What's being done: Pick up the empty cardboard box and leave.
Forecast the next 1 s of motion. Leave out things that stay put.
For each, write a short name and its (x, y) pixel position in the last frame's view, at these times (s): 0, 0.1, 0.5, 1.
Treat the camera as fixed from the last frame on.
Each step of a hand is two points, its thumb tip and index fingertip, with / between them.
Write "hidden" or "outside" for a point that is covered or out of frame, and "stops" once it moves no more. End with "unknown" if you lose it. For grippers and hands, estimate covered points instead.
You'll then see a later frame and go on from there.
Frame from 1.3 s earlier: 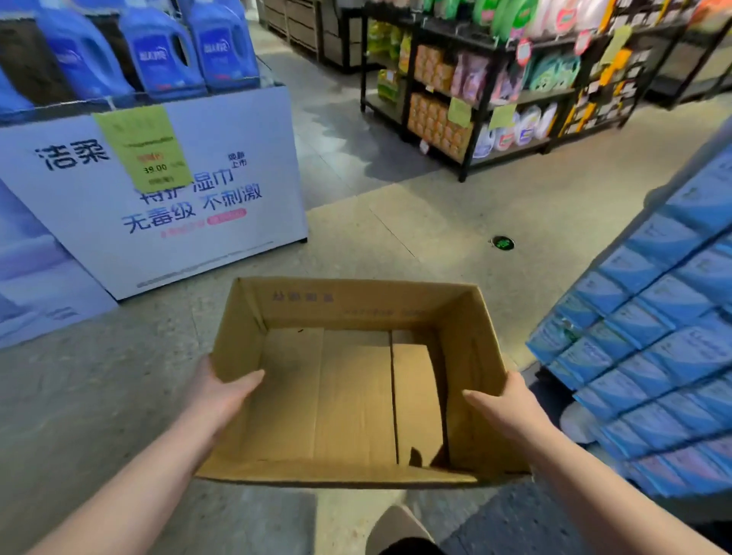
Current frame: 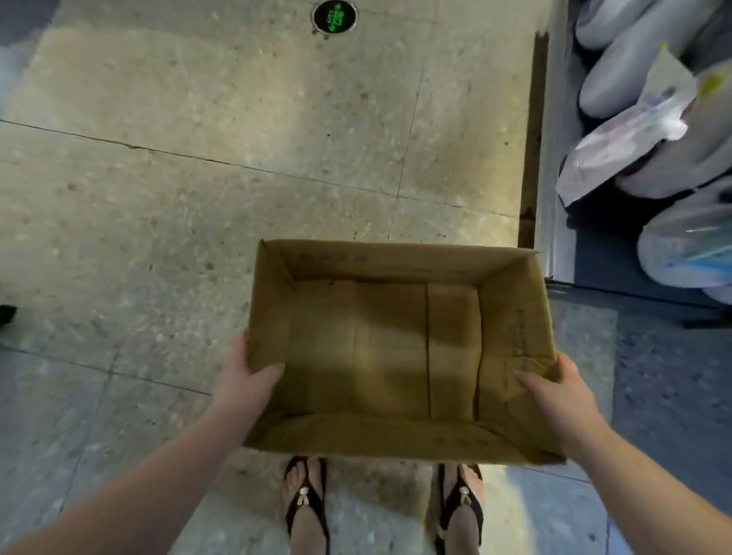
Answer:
empty brown cardboard box: (400, 350) (399, 342) (393, 332) (391, 332)
left hand: (282, 361)/(253, 327) (295, 354)/(272, 323) (303, 346)/(294, 319) (324, 343)/(307, 322)
right hand: (515, 365)/(536, 348) (501, 363)/(518, 349) (471, 361)/(476, 343) (467, 368)/(481, 343)

